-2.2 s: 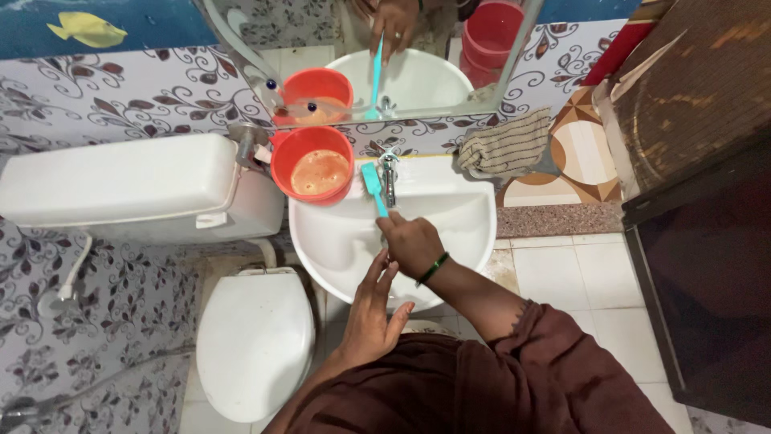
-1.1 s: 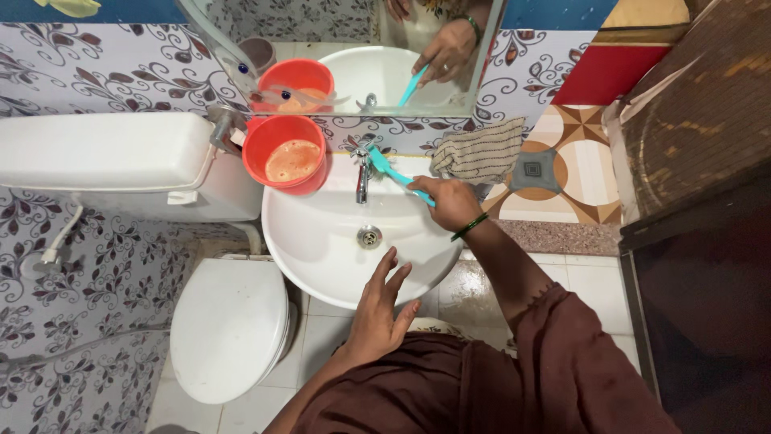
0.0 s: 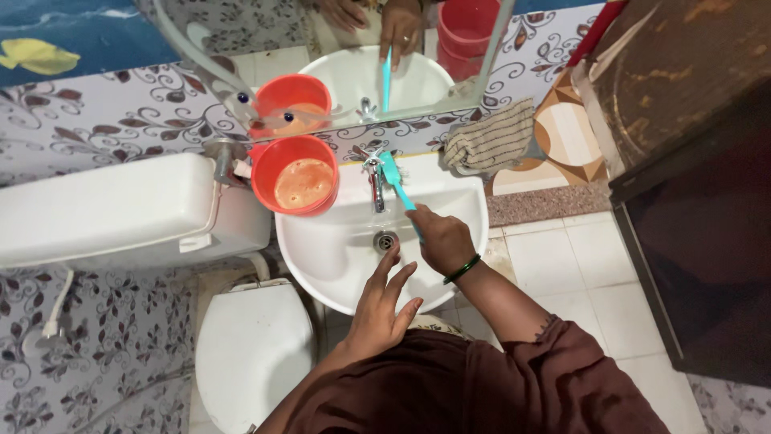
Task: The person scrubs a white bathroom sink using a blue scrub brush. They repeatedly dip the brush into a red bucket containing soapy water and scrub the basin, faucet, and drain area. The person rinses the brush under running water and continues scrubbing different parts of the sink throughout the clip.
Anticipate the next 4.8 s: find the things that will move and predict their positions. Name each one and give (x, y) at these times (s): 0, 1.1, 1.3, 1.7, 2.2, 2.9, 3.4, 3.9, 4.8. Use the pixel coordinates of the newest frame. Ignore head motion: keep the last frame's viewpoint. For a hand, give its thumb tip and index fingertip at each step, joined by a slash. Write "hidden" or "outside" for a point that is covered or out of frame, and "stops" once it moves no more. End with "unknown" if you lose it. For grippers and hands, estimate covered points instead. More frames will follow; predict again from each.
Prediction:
turquoise scrub brush: (402, 197) (477, 212) (471, 219) (448, 217) (429, 210) (363, 286) (357, 290) (386, 294) (408, 277)
left hand: (421, 301)/(413, 265) (481, 296)/(474, 260) (490, 297)/(482, 263) (487, 300)/(476, 267) (453, 307)/(441, 273) (379, 317)/(362, 284) (379, 320)/(363, 286) (407, 317)/(392, 283) (431, 318)/(398, 286)
right hand: (425, 228)/(411, 212) (505, 261)/(487, 237) (504, 263)/(487, 238) (480, 259)/(461, 235) (451, 238)/(440, 222) (381, 306)/(367, 294) (380, 324)/(363, 301) (406, 321)/(395, 296) (431, 319)/(414, 286)

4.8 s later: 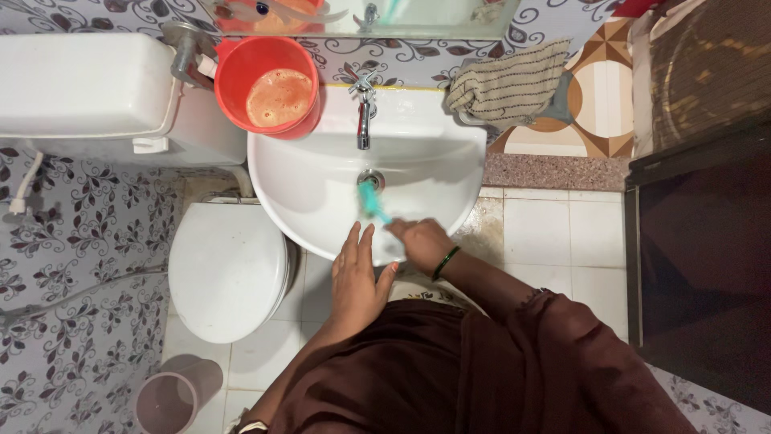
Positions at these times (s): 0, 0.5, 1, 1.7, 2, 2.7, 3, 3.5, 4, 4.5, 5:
turquoise scrub brush: (384, 217) (393, 205) (371, 244) (365, 243) (475, 192) (460, 223) (416, 234) (411, 194) (326, 198) (409, 208) (383, 238)
left hand: (395, 265)/(367, 226) (379, 262)/(355, 223) (361, 254)/(342, 212) (380, 253)/(363, 213) (407, 251)/(389, 211) (445, 256)/(424, 215) (428, 257)/(410, 216) (378, 258)/(361, 219) (333, 260)/(322, 221) (361, 263)/(345, 224) (399, 260)/(379, 222)
right hand: (399, 264)/(389, 227) (414, 230)/(397, 214) (385, 259)/(373, 239) (389, 258)/(375, 241) (484, 225)/(468, 206) (476, 244)/(461, 228) (429, 253)/(422, 233) (416, 220)/(412, 209) (350, 224)/(334, 202) (419, 237)/(408, 216) (405, 257)/(390, 236)

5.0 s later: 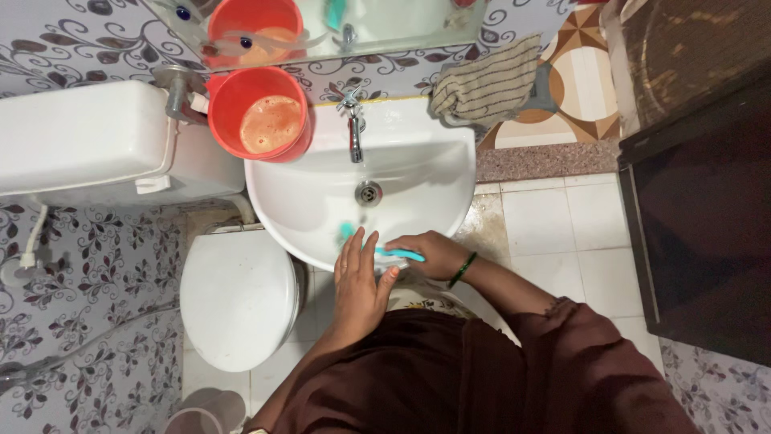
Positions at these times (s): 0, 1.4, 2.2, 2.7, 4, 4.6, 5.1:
turquoise scrub brush: (381, 250) (384, 238) (345, 233) (341, 244) (306, 244) (260, 203) (334, 264)
left hand: (397, 268)/(374, 234) (384, 270)/(363, 239) (326, 275)/(303, 244) (325, 275)/(303, 243) (326, 271)/(294, 242) (280, 263)/(254, 236) (309, 264)/(281, 232)
right hand: (403, 265)/(387, 246) (400, 267)/(385, 244) (348, 271)/(337, 240) (348, 278)/(341, 253) (332, 268)/(311, 249) (289, 240)/(266, 222) (379, 275)/(343, 274)

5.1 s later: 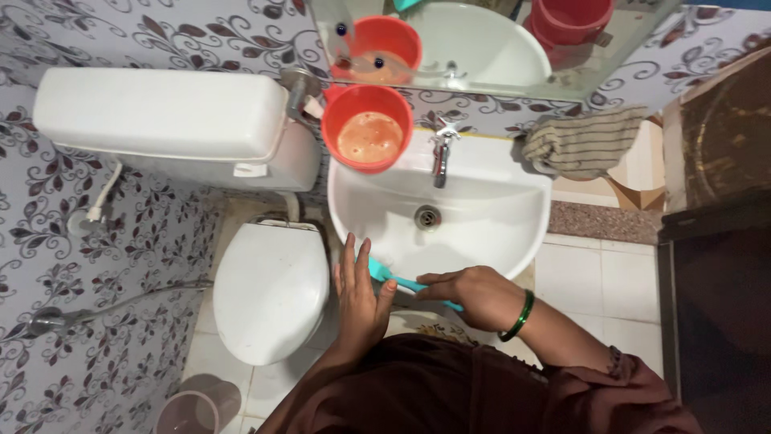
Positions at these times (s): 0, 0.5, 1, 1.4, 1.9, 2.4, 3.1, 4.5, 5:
turquoise scrub brush: (413, 286) (495, 220) (403, 152) (390, 137) (386, 141) (488, 184) (555, 211) (529, 204) (516, 213)
left hand: (392, 281)/(366, 242) (455, 296)/(423, 254) (433, 290)/(398, 251) (404, 277)/(389, 247) (403, 271)/(394, 244) (443, 279)/(434, 249) (515, 280)/(505, 247) (458, 274)/(455, 226) (478, 280)/(478, 236)
right hand: (456, 306)/(421, 298) (549, 258)/(526, 234) (417, 159)/(392, 146) (415, 148)/(386, 135) (413, 176)/(389, 153) (521, 221)/(512, 193) (553, 249)/(546, 222) (524, 235)/(520, 211) (501, 260)/(500, 231)

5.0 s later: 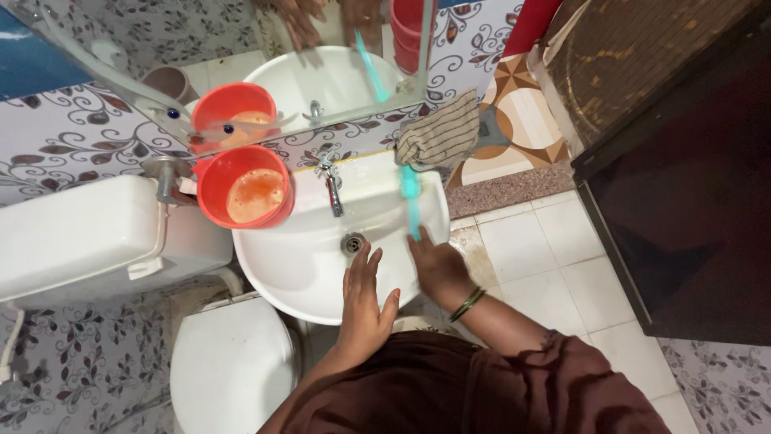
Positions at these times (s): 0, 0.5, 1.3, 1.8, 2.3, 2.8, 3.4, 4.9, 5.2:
turquoise scrub brush: (414, 215) (396, 216) (406, 188) (395, 234) (371, 217) (386, 216) (445, 205) (440, 222) (405, 239)
left hand: (396, 291)/(377, 252) (423, 290)/(410, 250) (407, 301)/(389, 261) (364, 307)/(348, 266) (348, 314)/(333, 272) (381, 301)/(368, 261) (416, 291)/(402, 252) (387, 308)/(381, 276) (401, 310)/(398, 277)
right hand: (419, 261)/(407, 236) (421, 262)/(405, 242) (425, 233)/(406, 215) (422, 275)/(401, 247) (398, 259)/(376, 240) (410, 262)/(389, 242) (461, 238)/(442, 221) (456, 256)/(445, 243) (425, 254)/(413, 252)

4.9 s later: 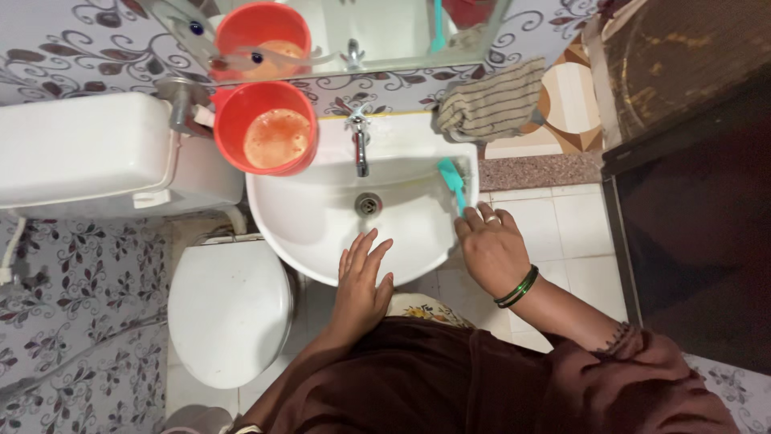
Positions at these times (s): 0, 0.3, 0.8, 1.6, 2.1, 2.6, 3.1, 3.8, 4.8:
turquoise scrub brush: (461, 199) (420, 208) (420, 243) (408, 220) (386, 222) (370, 239) (433, 213) (456, 177) (393, 180)
left hand: (390, 277)/(390, 243) (405, 281)/(407, 248) (403, 290)/(400, 256) (371, 287)/(356, 245) (362, 290)/(353, 245) (372, 290)/(361, 245) (401, 285)/(387, 244) (411, 280)/(401, 238) (372, 274)/(370, 230)
right hand: (471, 237)/(462, 222) (437, 228)/(424, 223) (452, 253)/(427, 242) (417, 264)/(405, 242) (400, 251)/(388, 240) (383, 277)/(371, 251) (439, 247)/(433, 238) (480, 229)/(460, 201) (418, 233)/(400, 204)

